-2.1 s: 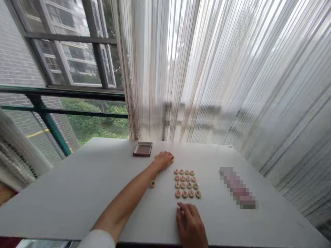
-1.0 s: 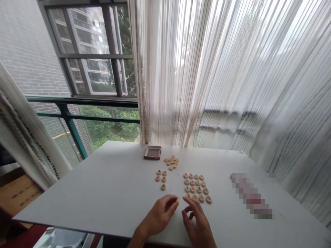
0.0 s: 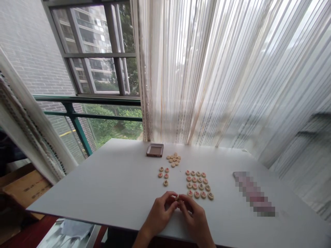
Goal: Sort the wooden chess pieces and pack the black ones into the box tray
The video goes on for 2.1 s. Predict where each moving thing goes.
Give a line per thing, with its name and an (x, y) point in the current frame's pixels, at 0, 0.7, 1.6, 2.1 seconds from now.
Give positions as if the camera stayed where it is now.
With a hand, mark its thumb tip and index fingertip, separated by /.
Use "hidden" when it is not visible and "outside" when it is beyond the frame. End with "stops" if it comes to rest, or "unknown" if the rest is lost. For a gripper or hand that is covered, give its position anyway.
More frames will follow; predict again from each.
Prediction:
right hand: (180, 202)/(178, 197) (180, 202)/(178, 195) (178, 203)/(178, 204) (182, 201)/(179, 198)

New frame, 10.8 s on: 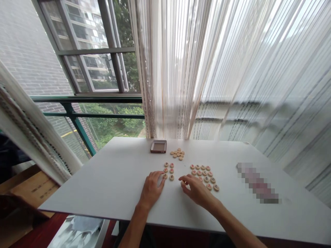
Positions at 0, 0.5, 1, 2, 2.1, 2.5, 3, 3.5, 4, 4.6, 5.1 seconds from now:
left hand: (164, 179)/(166, 174) (164, 181)/(168, 170) (165, 180)/(168, 170) (162, 179)/(168, 170) (162, 179)/(168, 172) (163, 179)/(168, 175) (168, 185)/(173, 178) (173, 186)/(176, 179) (183, 189)/(183, 189) (183, 190)/(184, 188) (183, 192)/(184, 186)
right hand: (184, 183)/(179, 181) (186, 191)/(182, 189) (186, 191)/(182, 189) (186, 192)/(184, 188) (186, 191)/(185, 187) (186, 191)/(186, 186) (186, 193)/(185, 190) stops

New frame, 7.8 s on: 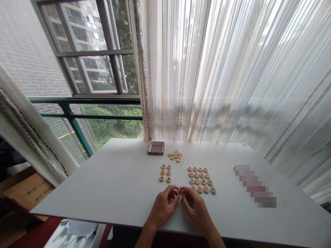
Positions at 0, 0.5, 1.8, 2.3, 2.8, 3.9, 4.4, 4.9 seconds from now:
round wooden chess piece with black character: (180, 192) (179, 192) (179, 192) (179, 193) (181, 193) (180, 193) (179, 191) (154, 169)
left hand: (179, 195)/(180, 189) (180, 197)/(181, 190) (180, 195)/(181, 188) (181, 195)/(180, 192) (179, 192)/(180, 190) (182, 199)/(181, 194) (180, 195)/(179, 189) (156, 172)/(155, 169)

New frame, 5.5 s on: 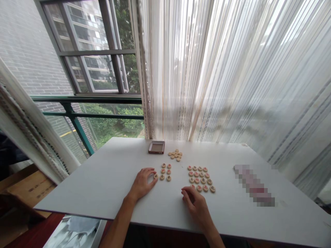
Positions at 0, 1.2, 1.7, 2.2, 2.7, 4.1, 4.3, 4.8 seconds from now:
round wooden chess piece with red character: (178, 160) hidden (182, 187) (181, 188) (181, 190) (184, 191) stops
left hand: (156, 179)/(157, 174) (181, 177)/(184, 179) (182, 188)/(184, 185) (182, 191)/(183, 186) (183, 191)/(184, 186) (185, 193)/(185, 188) (186, 194)/(184, 192) (182, 189)/(185, 188)

